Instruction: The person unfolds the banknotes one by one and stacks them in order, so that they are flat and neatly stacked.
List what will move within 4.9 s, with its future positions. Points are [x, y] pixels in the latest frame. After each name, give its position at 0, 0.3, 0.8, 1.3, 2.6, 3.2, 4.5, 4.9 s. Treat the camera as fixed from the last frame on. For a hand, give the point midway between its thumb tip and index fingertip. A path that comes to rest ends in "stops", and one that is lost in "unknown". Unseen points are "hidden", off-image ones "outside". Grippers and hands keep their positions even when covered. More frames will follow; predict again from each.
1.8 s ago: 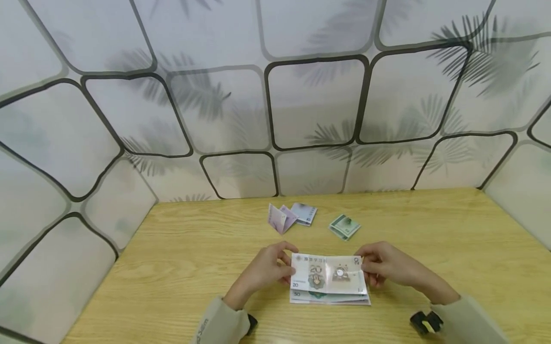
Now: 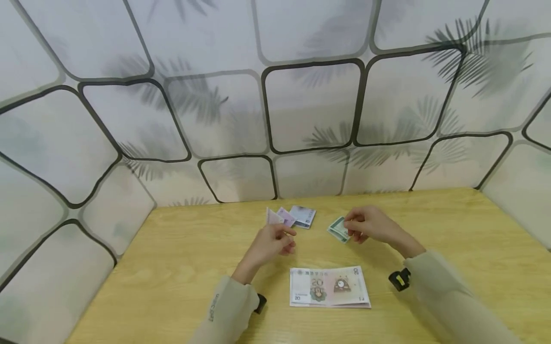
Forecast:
blue 10 banknote: [302, 216] [302, 216] [302, 216] [300, 216] [305, 215] [297, 232] [309, 218] [309, 220]
left hand: [294, 236] [303, 230] [305, 225] [291, 223] [281, 206] [290, 208] [281, 217] [280, 219]
right hand: [344, 223] [330, 213] [314, 205] [307, 209] [310, 198] [302, 212] [330, 211] [337, 215]

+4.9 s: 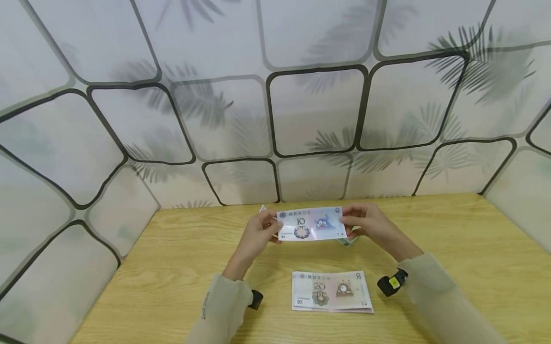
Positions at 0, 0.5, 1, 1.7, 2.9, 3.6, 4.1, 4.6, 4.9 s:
blue 10 banknote: [312, 224] [316, 231] [318, 239] [322, 252] [331, 275] [333, 282] [332, 286] stops
left hand: [283, 222] [286, 230] [286, 237] [290, 248] [298, 270] stops
right hand: [339, 219] [344, 226] [347, 236] [352, 250] [358, 266] [358, 270] stops

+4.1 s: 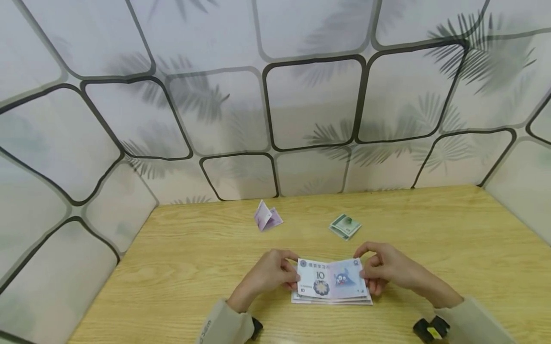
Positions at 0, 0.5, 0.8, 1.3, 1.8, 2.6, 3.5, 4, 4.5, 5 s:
purple 5 banknote: [268, 216] [268, 216] [268, 216] [268, 216] [268, 216] [268, 217] [280, 213] [295, 211] [301, 208] [306, 210]
left hand: [299, 268] [299, 268] [297, 266] [282, 248] [269, 232] [264, 210] [263, 211] [276, 211] [277, 211] [279, 215]
right hand: [356, 266] [356, 267] [358, 267] [360, 245] [340, 220] [319, 216] [315, 212] [314, 209] [322, 206] [330, 209]

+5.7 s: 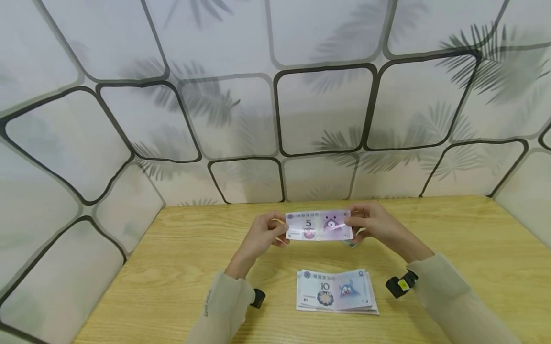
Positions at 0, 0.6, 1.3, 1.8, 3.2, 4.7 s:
purple 5 banknote: [319, 226] [325, 236] [328, 249] [332, 263] [337, 289] [337, 289]
left hand: [288, 224] [292, 235] [296, 238] [302, 250] [305, 273] [328, 232]
right hand: [344, 222] [351, 229] [354, 241] [358, 251] [363, 269] [371, 235]

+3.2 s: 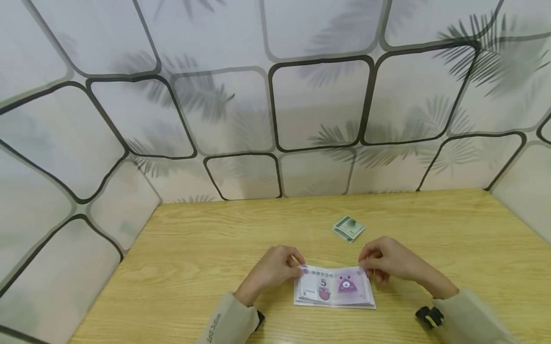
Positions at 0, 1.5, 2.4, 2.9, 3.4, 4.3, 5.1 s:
green 2 banknote: [349, 228] [349, 228] [357, 229] [358, 218] [355, 214] [349, 216] [339, 222]
left hand: [302, 269] [325, 228] [346, 226] [342, 215] [339, 214] [318, 215] [307, 221]
right hand: [360, 265] [368, 230] [370, 229] [364, 229] [361, 218] [369, 214] [362, 219]

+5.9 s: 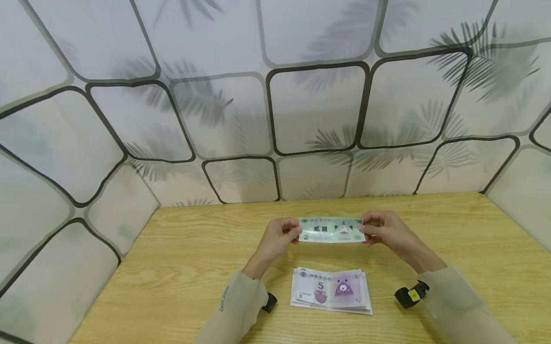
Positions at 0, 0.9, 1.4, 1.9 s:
green 2 banknote: [331, 229] [330, 243] [331, 248] [331, 263]
left hand: [302, 228] [299, 238] [299, 243] [301, 252]
right hand: [358, 227] [357, 238] [358, 246] [355, 255]

